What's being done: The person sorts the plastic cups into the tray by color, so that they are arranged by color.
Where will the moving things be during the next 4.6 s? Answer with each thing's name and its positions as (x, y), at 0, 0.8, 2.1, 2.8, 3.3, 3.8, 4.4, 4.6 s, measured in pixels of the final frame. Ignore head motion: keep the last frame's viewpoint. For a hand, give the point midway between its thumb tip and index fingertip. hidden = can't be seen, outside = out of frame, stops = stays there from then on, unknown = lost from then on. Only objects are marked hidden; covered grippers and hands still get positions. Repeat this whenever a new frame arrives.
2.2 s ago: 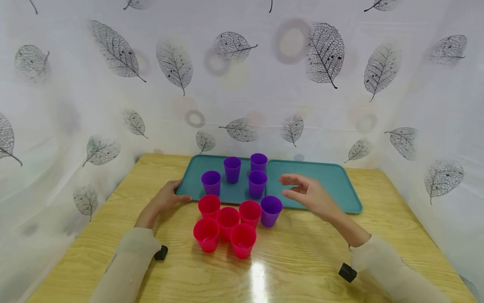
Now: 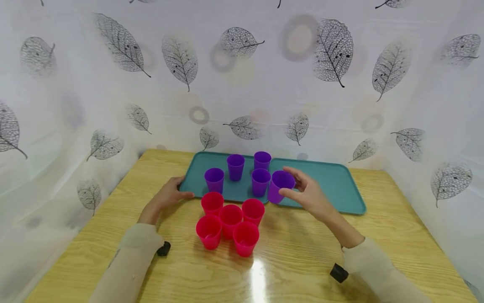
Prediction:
purple plastic cup: (281, 186) (254, 171) (235, 178) (234, 177) (233, 178) (233, 180) stops
right hand: (281, 180) (252, 163) (233, 172) (232, 169) (231, 173) stops

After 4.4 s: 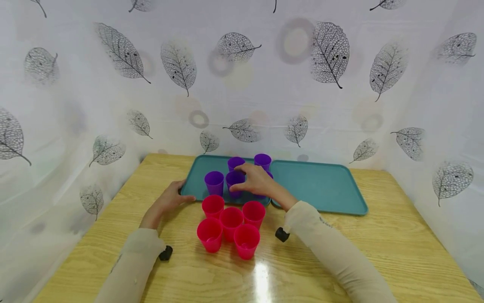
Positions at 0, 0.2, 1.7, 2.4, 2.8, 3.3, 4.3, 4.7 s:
left hand: (190, 187) (189, 187) (190, 187) (190, 187) (190, 187) (189, 188) (180, 183) (188, 192)
right hand: (232, 179) (232, 177) (322, 151) (354, 172) (360, 183) (360, 195) (359, 200) (360, 201)

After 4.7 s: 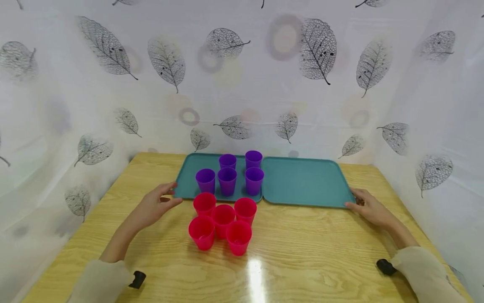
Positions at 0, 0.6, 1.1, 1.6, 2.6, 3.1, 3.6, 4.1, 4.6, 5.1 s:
red plastic cup: (202, 232) (202, 232) (202, 232) (202, 233) (196, 233) (211, 198) (268, 152) (295, 135) (297, 145) (305, 152)
left hand: (178, 190) (192, 209) (198, 222) (201, 227) (198, 228) (215, 192) (272, 145) (300, 127) (300, 137) (306, 146)

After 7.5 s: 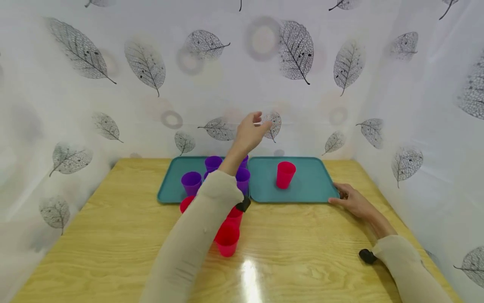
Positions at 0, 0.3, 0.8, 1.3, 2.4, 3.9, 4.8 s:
red plastic cup: (187, 205) (187, 205) (187, 205) (187, 205) (192, 211) (181, 199) (227, 168)
left hand: (266, 116) (237, 112) (207, 135) (190, 167) (191, 205) (178, 193) (223, 160)

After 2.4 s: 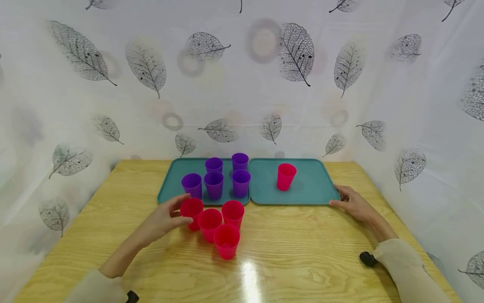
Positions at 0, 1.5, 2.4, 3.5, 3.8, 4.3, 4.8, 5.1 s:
red plastic cup: (192, 213) (181, 201) (228, 171) (276, 141) (269, 142) (272, 154) (272, 162) (271, 168)
left hand: (191, 206) (178, 195) (223, 162) (275, 130) (268, 135) (269, 150) (269, 158) (268, 163)

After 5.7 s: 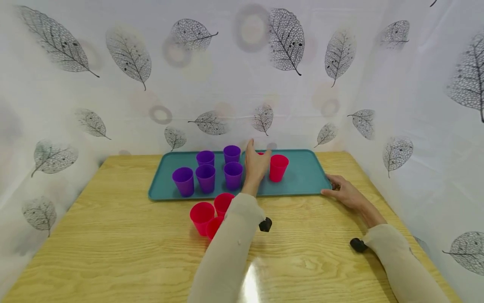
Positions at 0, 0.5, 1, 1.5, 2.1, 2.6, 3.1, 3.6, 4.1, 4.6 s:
red plastic cup: (202, 217) (202, 217) (202, 217) (202, 217) (202, 217) (202, 217) (202, 217) (201, 216) (197, 215) (183, 193)
left hand: (259, 144) (252, 123) (227, 108) (198, 131) (190, 175) (192, 202) (197, 211) (201, 213) (197, 211) (182, 189)

